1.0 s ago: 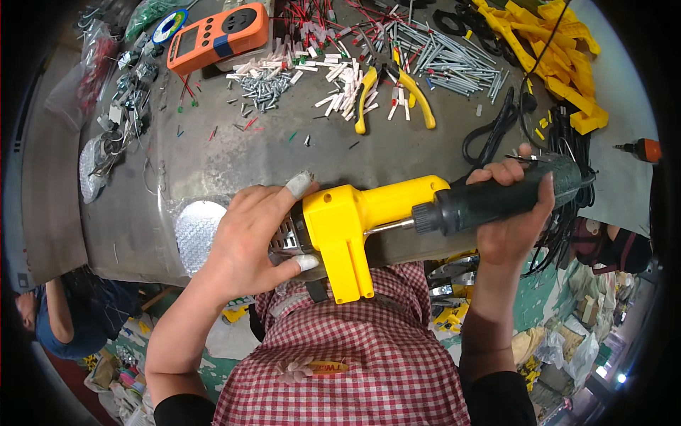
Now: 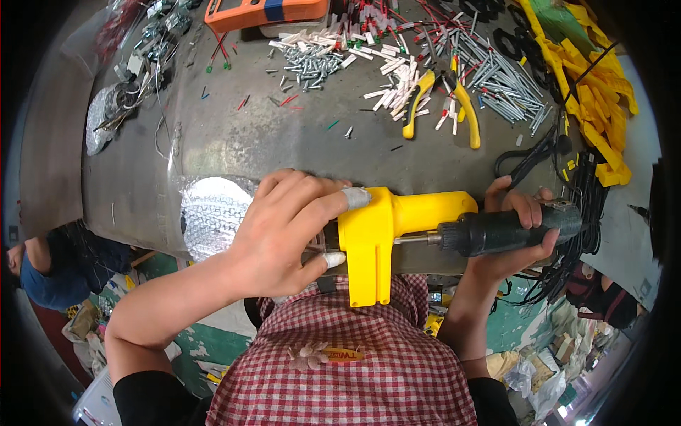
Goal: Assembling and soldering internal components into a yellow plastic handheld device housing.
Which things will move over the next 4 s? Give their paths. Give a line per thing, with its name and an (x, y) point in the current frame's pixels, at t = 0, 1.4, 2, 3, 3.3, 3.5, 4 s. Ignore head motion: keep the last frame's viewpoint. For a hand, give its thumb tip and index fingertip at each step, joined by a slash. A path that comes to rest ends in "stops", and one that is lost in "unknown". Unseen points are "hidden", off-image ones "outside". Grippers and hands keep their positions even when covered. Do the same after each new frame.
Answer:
yellow handheld device with metal heating plate: (366, 226) (361, 226) (361, 229) (365, 226) (363, 227) (367, 224) (354, 218)
dark green electric screwdriver: (502, 230) (504, 244) (501, 245) (505, 240) (560, 212) (556, 188) (570, 194)
left hand: (330, 254)/(355, 194) (317, 253)/(344, 193) (320, 251)/(346, 193) (323, 251)/(349, 184) (316, 255)/(342, 179) (319, 250)/(346, 181) (303, 243)/(331, 188)
right hand: (558, 230)/(550, 191) (560, 247)/(553, 205) (551, 255)/(546, 212) (566, 241)/(555, 202) (587, 190)/(574, 181) (549, 193)/(559, 179) (326, 306)/(335, 300)

